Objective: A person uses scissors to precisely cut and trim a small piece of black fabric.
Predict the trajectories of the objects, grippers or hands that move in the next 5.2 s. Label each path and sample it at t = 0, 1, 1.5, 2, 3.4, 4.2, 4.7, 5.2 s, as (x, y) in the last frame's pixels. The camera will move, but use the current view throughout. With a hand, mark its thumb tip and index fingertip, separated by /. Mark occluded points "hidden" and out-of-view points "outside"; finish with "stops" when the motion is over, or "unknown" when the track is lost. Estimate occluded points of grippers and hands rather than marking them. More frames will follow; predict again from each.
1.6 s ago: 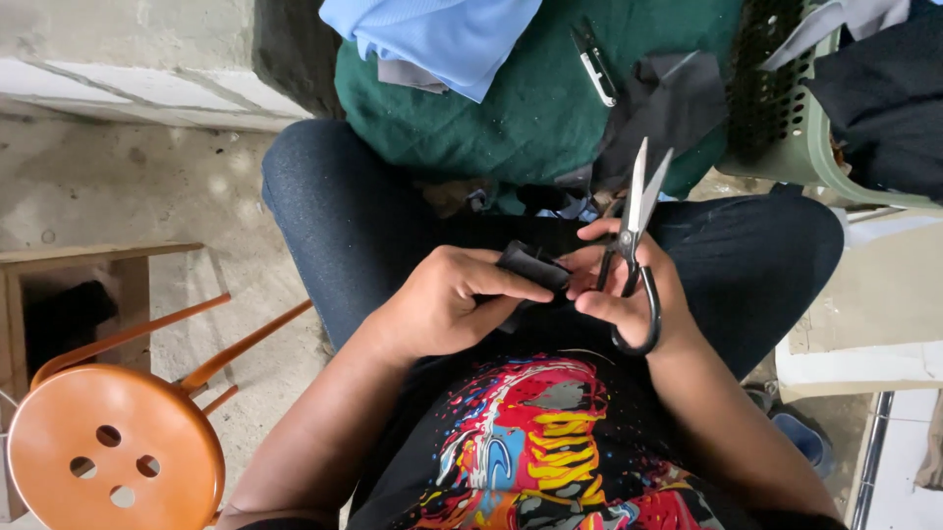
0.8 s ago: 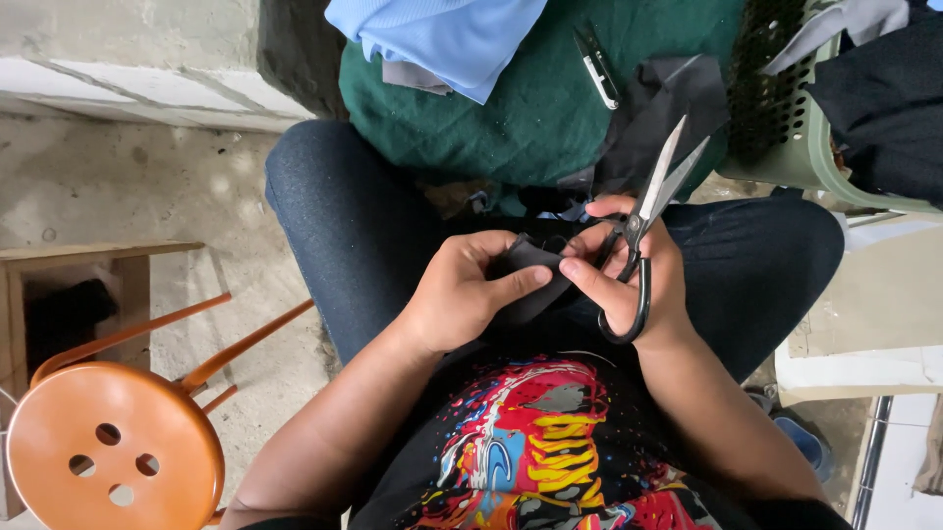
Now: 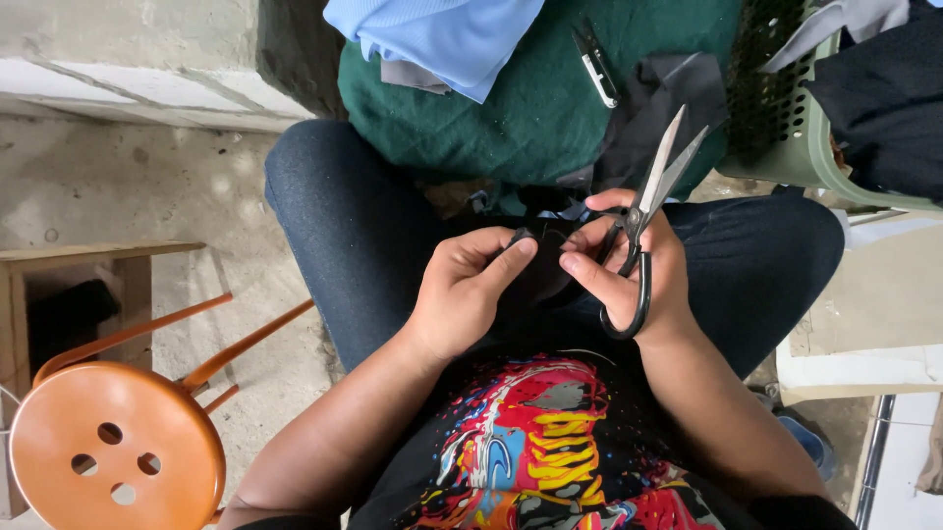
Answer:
black-handled scissors: (638, 222) (649, 316) (626, 304) (622, 300) (616, 293) (634, 287) (633, 290) (625, 259)
small black fabric strip: (539, 268) (536, 268) (538, 271) (537, 271) (548, 282) (537, 281) (528, 287) (548, 276)
left hand: (527, 242)/(538, 263) (549, 270)/(550, 274) (551, 265)/(549, 274) (550, 266)/(543, 278) (548, 260)/(511, 294) (528, 260)/(535, 281) (523, 267)/(540, 279) (537, 260)/(549, 257)
right hand: (567, 257)/(595, 202) (652, 315)/(610, 319) (626, 380)/(596, 305) (627, 379)/(600, 304) (606, 376)/(600, 271) (646, 366)/(619, 286) (656, 348)/(591, 290) (556, 295)/(584, 242)

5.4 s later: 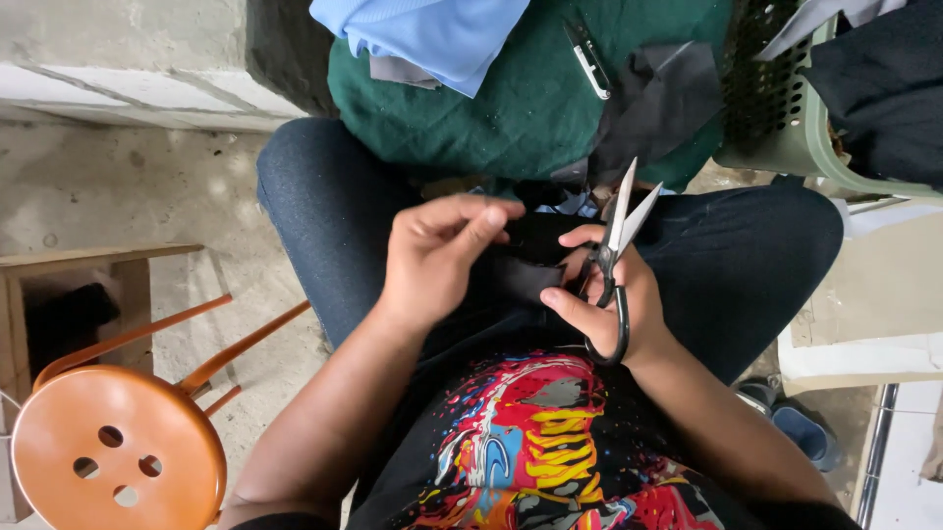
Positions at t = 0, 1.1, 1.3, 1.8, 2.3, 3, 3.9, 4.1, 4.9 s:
black-handled scissors: (609, 259) (670, 223) (679, 212) (684, 159) (683, 132) (608, 227) (623, 208) (613, 207) (593, 222)
small black fabric strip: (528, 278) (578, 246) (585, 236) (572, 216) (570, 231) (534, 257) stops
left hand: (507, 208)/(513, 212) (574, 358)/(551, 341) (563, 267)/(554, 178) (565, 255)/(570, 251) (561, 281)/(582, 274) (537, 256)/(546, 233) (539, 260)/(546, 227) (539, 262)/(547, 228) (512, 243)/(497, 172)
right hand: (551, 295)/(573, 241) (600, 256)/(629, 199) (600, 246)/(634, 191) (602, 195)/(640, 150) (608, 158)/(650, 119) (555, 279)/(565, 225) (566, 255)/(579, 202) (555, 262)/(572, 206) (560, 272)/(561, 217)

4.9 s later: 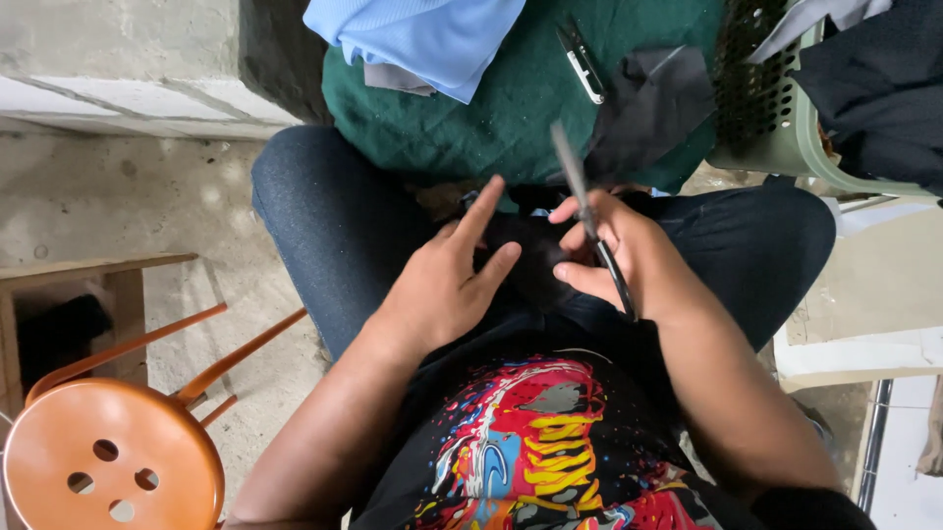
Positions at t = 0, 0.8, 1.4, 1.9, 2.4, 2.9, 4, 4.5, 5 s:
black-handled scissors: (591, 224) (591, 214) (613, 203) (625, 194) (624, 203) (640, 207) (602, 207) (603, 199) (588, 272)
small black fabric strip: (530, 256) (546, 267) (554, 250) (544, 227) (542, 231) (533, 237) (537, 260) (534, 257) (505, 236)
left hand: (512, 247)/(495, 176) (549, 258)/(557, 253) (539, 243)/(545, 249) (519, 226)/(523, 208) (530, 250)/(537, 236) (517, 241)/(500, 169) (526, 247)/(535, 242) (520, 233)/(530, 235) (485, 210)/(495, 219)
right hand: (559, 275)/(559, 219) (566, 264)/(567, 198) (561, 256)/(569, 197) (556, 239)/(584, 184) (558, 246)/(586, 191) (566, 239)/(601, 182) (550, 242)/(562, 186) (548, 233)/(566, 178) (583, 328)/(569, 252)

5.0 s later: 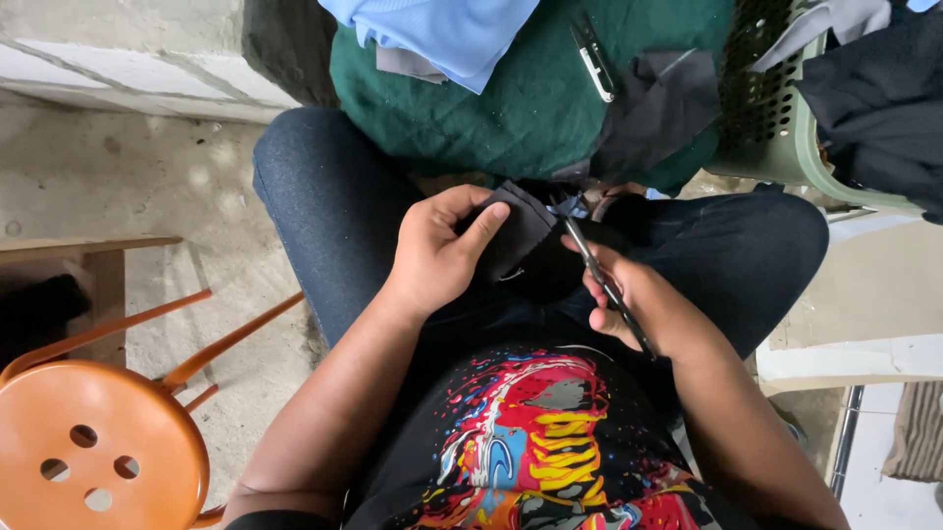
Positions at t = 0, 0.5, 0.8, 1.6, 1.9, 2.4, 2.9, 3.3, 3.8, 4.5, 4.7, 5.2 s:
black-handled scissors: (594, 268) (582, 271) (581, 269) stops
right hand: (589, 322)/(573, 248) (584, 343)/(558, 267) (582, 338)/(562, 261) (578, 334)/(556, 261) (577, 335)/(557, 257) (576, 331)/(558, 253) (571, 329)/(559, 256) (569, 328)/(556, 255) (566, 329)/(556, 255) (563, 326)/(563, 259) (561, 321)/(563, 257) (558, 320)/(559, 257)

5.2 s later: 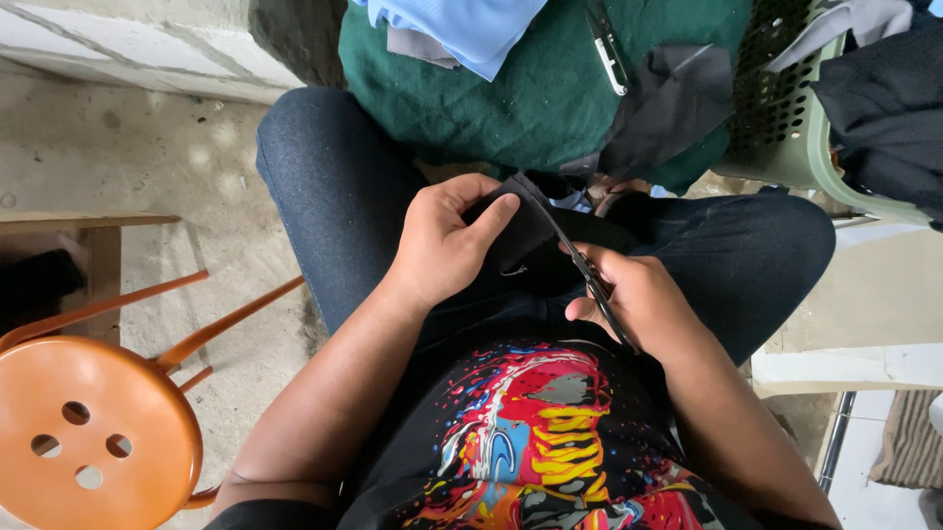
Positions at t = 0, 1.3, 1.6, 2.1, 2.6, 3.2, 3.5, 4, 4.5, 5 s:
right hand: (561, 314)/(564, 251) (558, 311)/(564, 255) (554, 308)/(561, 255) (571, 337)/(564, 258) (583, 340)/(564, 263) (569, 330)/(560, 259) (566, 331)/(560, 257) (561, 327)/(558, 255) (559, 327)/(558, 254) (557, 320)/(558, 256)

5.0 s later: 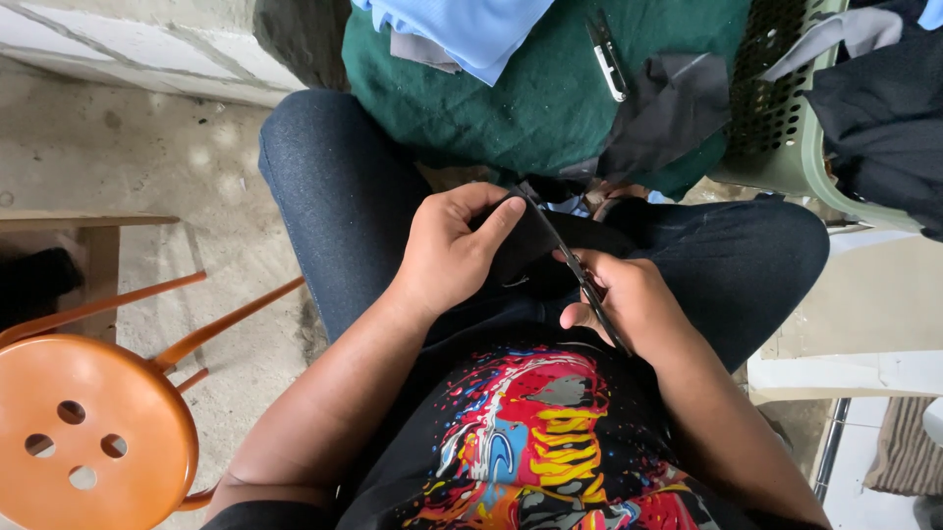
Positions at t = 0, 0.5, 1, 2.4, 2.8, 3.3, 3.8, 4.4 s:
black-handled scissors: (573, 262) (574, 265) (571, 264) (627, 242) (650, 242) (665, 242) (671, 236) (674, 239)
small black fabric strip: (525, 234) (524, 237) (529, 247) (539, 252) (548, 256) (558, 254) stops
left hand: (510, 198)/(520, 212) (511, 199)/(522, 214) (517, 206)/(528, 221) (529, 213)/(540, 229) (546, 226)/(558, 236) (549, 232)/(566, 235) stops
right hand: (556, 322)/(557, 258) (561, 335)/(559, 259) (555, 339)/(556, 267) (570, 267)/(592, 209) (574, 255)/(616, 192) (585, 251)/(635, 188) (592, 247)/(641, 188) (593, 251)/(643, 189)

